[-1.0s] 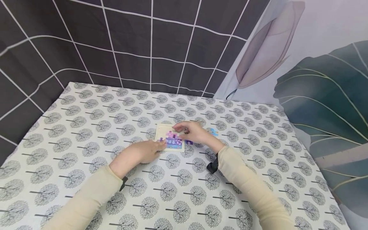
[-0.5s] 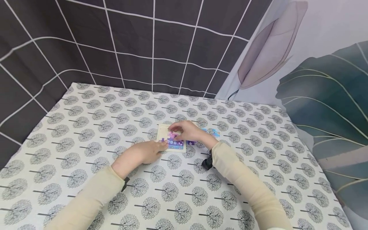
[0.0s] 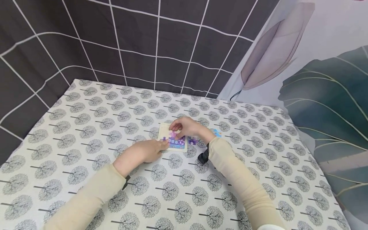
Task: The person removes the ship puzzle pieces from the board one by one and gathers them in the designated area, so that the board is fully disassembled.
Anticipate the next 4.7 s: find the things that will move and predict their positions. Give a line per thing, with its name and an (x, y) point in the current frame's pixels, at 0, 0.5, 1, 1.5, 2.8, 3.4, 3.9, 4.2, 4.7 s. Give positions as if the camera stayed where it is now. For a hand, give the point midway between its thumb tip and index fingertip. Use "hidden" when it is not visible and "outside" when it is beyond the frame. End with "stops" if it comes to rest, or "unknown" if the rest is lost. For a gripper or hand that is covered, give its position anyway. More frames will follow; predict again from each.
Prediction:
pink puzzle piece: (173, 135) (174, 134) (175, 133) (174, 133) (195, 137) (205, 135) (206, 138) stops
right hand: (174, 136) (174, 136) (174, 135) (174, 135) (195, 137) (205, 136) (206, 140) stops

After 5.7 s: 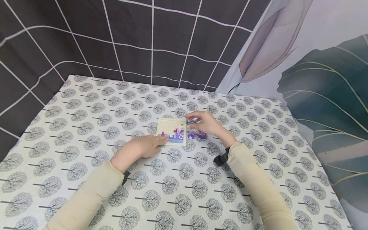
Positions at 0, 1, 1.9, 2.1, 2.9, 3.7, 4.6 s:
purple and pink puzzle piece: (179, 132) (179, 132) (178, 131) (178, 132) (179, 131) (187, 129) (206, 131)
right hand: (188, 122) (178, 128) (180, 133) (180, 133) (181, 133) (191, 128) (207, 131)

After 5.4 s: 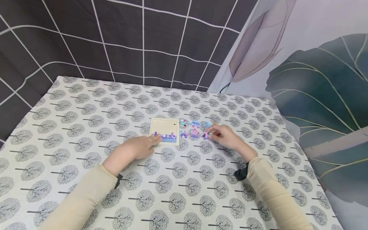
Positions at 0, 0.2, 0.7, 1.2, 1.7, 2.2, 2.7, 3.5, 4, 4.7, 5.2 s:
right hand: (210, 135) (210, 135) (211, 136) (210, 136) (199, 128) (182, 126) (168, 127) (154, 132) (155, 135) stops

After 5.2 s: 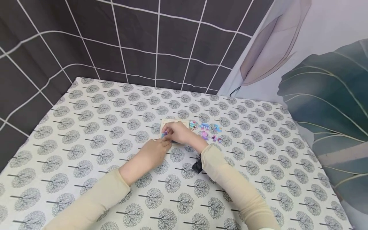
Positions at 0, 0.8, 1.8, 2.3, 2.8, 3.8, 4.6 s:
blue and purple corner puzzle piece: (166, 134) (179, 130) (194, 141) (195, 145) stops
left hand: (170, 148) (171, 149) (171, 149) (171, 149) (171, 149) (171, 148) (180, 148)
right hand: (164, 136) (178, 131) (196, 138) (196, 144) stops

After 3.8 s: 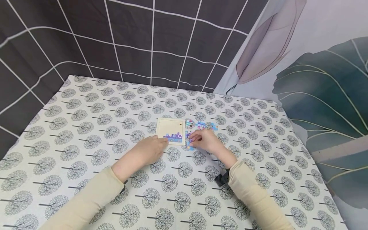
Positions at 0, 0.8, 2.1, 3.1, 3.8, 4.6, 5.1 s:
left hand: (168, 148) (177, 148) stops
right hand: (191, 143) (191, 144) (189, 136) (176, 131) (170, 133) (170, 139) (170, 139)

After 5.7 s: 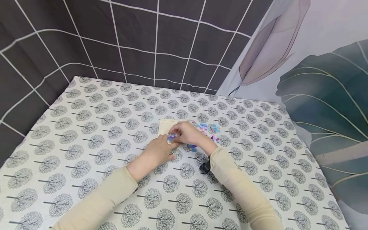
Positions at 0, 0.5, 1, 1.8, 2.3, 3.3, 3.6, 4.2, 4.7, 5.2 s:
blue and purple edge puzzle piece: (172, 137) (173, 136) (177, 135) (196, 139) (204, 146) (205, 148) stops
right hand: (173, 138) (173, 138) (179, 136) (198, 142) (206, 147) (206, 150) (206, 149) (198, 140) (188, 133) (182, 132)

